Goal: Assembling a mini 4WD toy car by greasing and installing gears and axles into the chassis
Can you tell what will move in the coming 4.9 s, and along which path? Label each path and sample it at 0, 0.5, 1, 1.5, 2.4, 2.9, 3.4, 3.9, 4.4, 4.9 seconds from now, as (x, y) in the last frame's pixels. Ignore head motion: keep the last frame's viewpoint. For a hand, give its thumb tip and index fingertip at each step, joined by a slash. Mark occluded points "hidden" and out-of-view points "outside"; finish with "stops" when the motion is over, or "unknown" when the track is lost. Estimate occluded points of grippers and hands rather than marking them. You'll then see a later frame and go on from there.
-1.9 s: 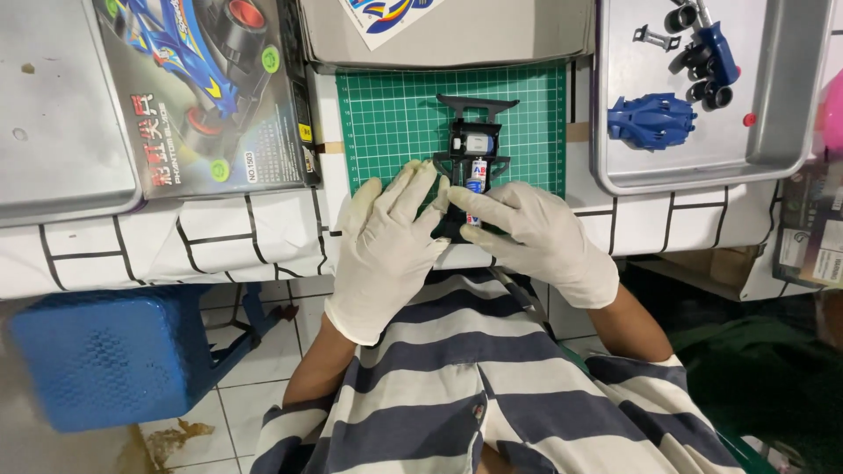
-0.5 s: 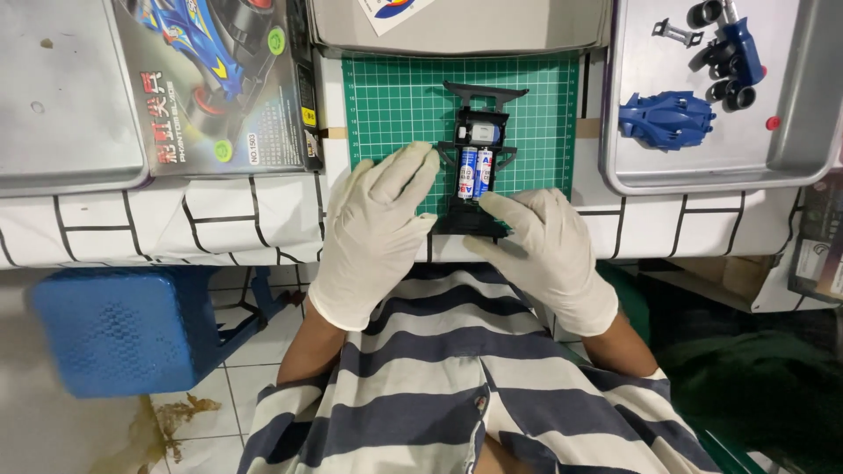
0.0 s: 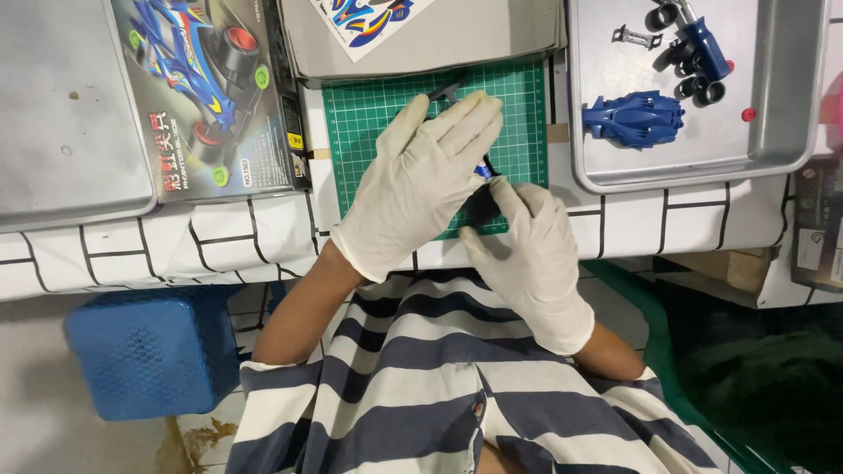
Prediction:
black toy car chassis: (468, 151) (464, 196) (465, 174) (440, 193) (434, 193) (434, 194) (434, 175) (425, 166) (423, 168) (432, 165)
blue and white AA battery: (457, 189) (471, 194) (472, 175) (449, 192) (444, 194) (444, 193) (444, 173) (433, 177) (434, 177) (489, 145)
blue and white AA battery: (459, 184) (460, 185) (458, 169) (433, 191) (428, 192) (428, 193) (428, 176) (415, 168) hidden hidden
left hand: (481, 171)/(496, 113) (439, 195)/(442, 167) (454, 172)/(460, 150) (418, 180)/(414, 177) (403, 184)/(399, 182) (399, 183)/(396, 180) (396, 181)/(395, 178) (384, 172)/(385, 171) (377, 171)/(383, 169) (370, 170)/(381, 170)
right hand: (472, 228)/(498, 180) (526, 202)/(521, 181) (478, 193)/(495, 160) (459, 186)/(457, 153) (453, 182)/(443, 153) (453, 183)/(443, 155) (450, 172)/(463, 132) (420, 173)/(404, 139) (414, 167)/(413, 150) (415, 180)/(412, 182)

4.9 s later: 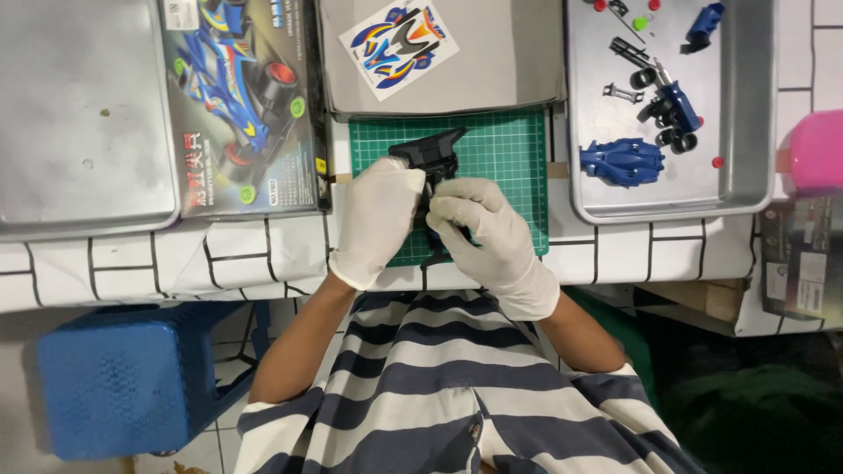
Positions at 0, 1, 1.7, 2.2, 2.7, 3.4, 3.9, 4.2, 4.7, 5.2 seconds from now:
black toy car chassis: (437, 198) (439, 204) (438, 208) (429, 213) (431, 212) (433, 210) (430, 212) (433, 214) (436, 222) (436, 224)
blue and white AA battery: (494, 181) (586, 131) (585, 121) stops
left hand: (379, 200)/(391, 200) (392, 204)/(395, 206) (393, 202)/(400, 200) (368, 206)/(389, 215) (369, 205)/(390, 214) (379, 205)/(402, 209) (373, 207)/(396, 213) (388, 206)/(402, 207) (412, 204)/(415, 198) (419, 201)/(416, 191)
right hand: (431, 208)/(430, 208) (595, 109)/(593, 85) (450, 192)/(446, 188) (637, 107)/(623, 93) (695, 108)/(678, 105) (676, 83)/(672, 73) (628, 106)/(642, 97) (523, 149)/(548, 111) (456, 187)/(447, 147) (458, 191)/(447, 156)

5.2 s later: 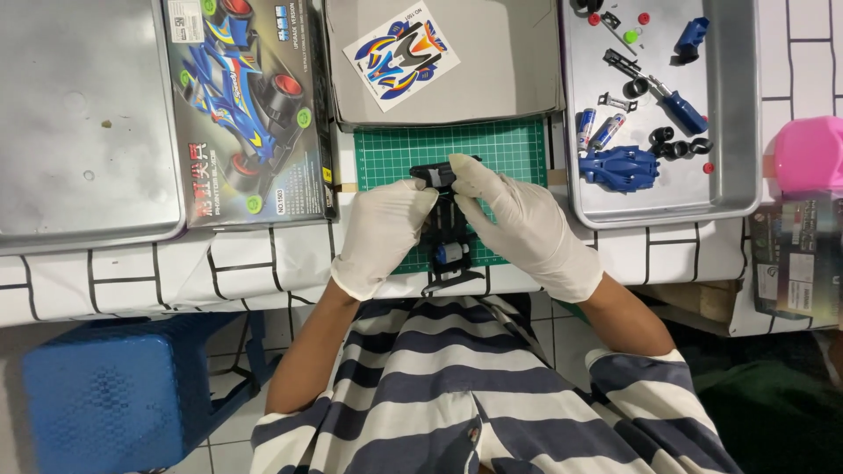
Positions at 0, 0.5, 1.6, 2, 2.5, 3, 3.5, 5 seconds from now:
blue and white AA battery: (607, 132) (607, 132) (607, 132) (607, 132) (607, 132) (615, 122) (634, 117) (606, 131)
left hand: (428, 204)/(425, 194) (429, 206)/(429, 197) (428, 207)/(435, 212) (412, 187)/(408, 195) (438, 219)/(432, 223) (409, 206)/(418, 216) (397, 200)/(411, 218) (408, 210)/(419, 214)
right hand: (468, 194)/(460, 158) (464, 196)/(455, 157) (468, 196)/(477, 143) (460, 198)/(472, 146) (539, 169)/(567, 115) (602, 130)/(630, 104) (633, 122)/(644, 101) (763, 150)/(750, 137)

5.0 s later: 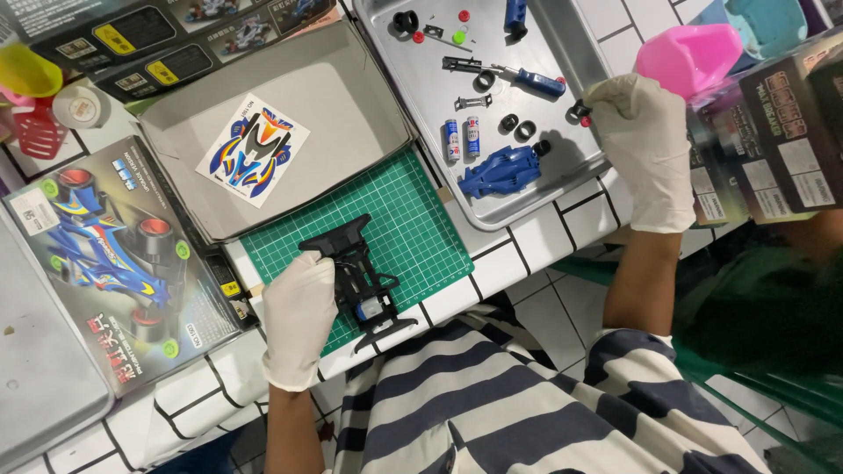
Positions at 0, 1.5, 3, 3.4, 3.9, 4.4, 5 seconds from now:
flat black plastic cover: (461, 65) (445, 62) (481, 119) (351, 238) (335, 251) (331, 254) (341, 250)
left hand: (319, 285)/(326, 287) (332, 278)/(328, 268) (342, 284)/(339, 268) (326, 278)/(327, 266) (309, 268)/(313, 259) (320, 273)/(327, 259) (340, 272)/(339, 257)
right hand: (599, 103)/(584, 96) (458, 61)/(447, 57) (444, 138)/(459, 134) (370, 239)/(350, 223) (353, 257)/(334, 248) (346, 257)/(322, 247) (348, 250)/(333, 235)

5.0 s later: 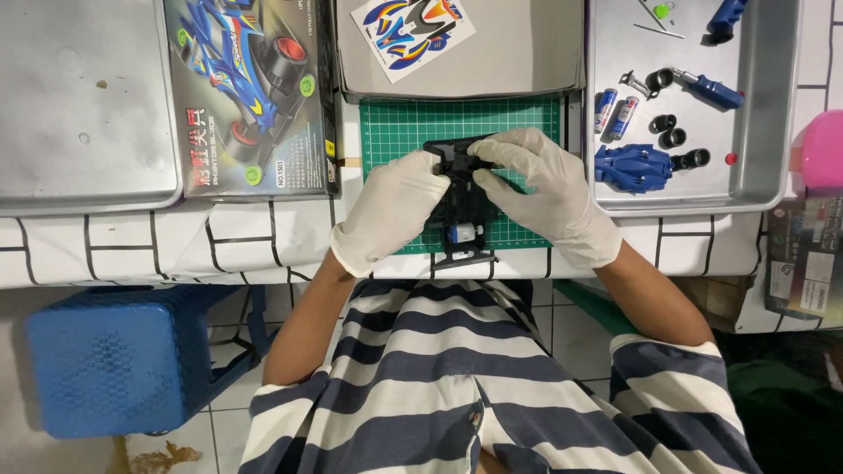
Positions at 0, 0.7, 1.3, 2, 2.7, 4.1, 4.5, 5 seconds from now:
small silver and black bracket: (637, 84) (637, 84) (637, 84) (637, 84) (637, 84) (639, 85) (669, 88) (671, 85)
left hand: (436, 190)/(441, 175) (434, 199)/(445, 181) (415, 185)/(428, 168) (433, 205)/(440, 201) (436, 187)/(447, 190) (399, 196)/(406, 208) (398, 201)/(408, 206) (401, 197)/(414, 206)
right hand: (475, 168)/(476, 145) (479, 180)/(477, 152) (496, 169)/(495, 152) (491, 188)/(496, 179) (485, 177)/(494, 172) (656, 92)/(658, 82) (699, 87)/(677, 68) (676, 80)/(668, 81)

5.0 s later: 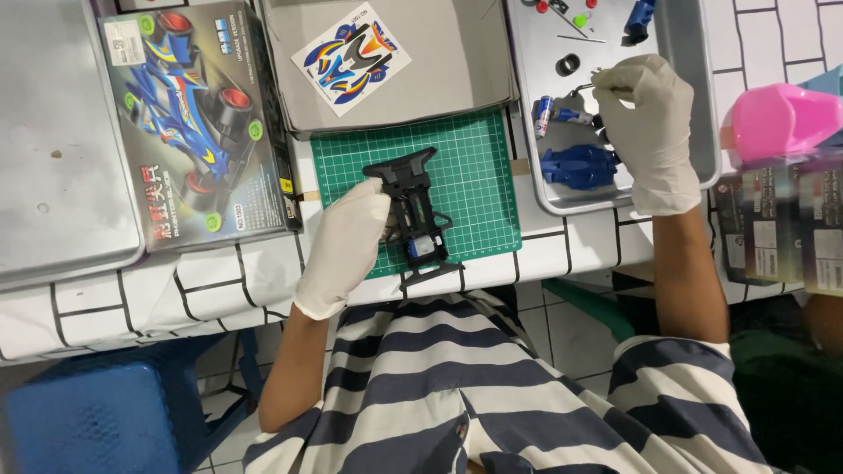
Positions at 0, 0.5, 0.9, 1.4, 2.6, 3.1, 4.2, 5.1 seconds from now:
black toy car chassis: (416, 216) (417, 219) (416, 218) (414, 218) (421, 222) (424, 228) (413, 226) (421, 234)
small silver and black bracket: (599, 87) (579, 111) (590, 98) (593, 81) (536, 138) (417, 174) (609, 105) (605, 110)
left hand: (366, 223)/(378, 230) (377, 226)/(392, 218) (360, 217)/(380, 229) (366, 220)/(381, 226) (390, 228)/(392, 223) (380, 227)/(386, 214) (369, 220)/(385, 215) (375, 218)/(390, 241)
right hand: (603, 82)/(596, 84) (601, 115)/(581, 107) (583, 106)/(577, 90) (602, 95)/(586, 80) (537, 137)/(525, 128) (435, 221)/(426, 212) (605, 112)/(599, 93) (728, 83)/(710, 67)

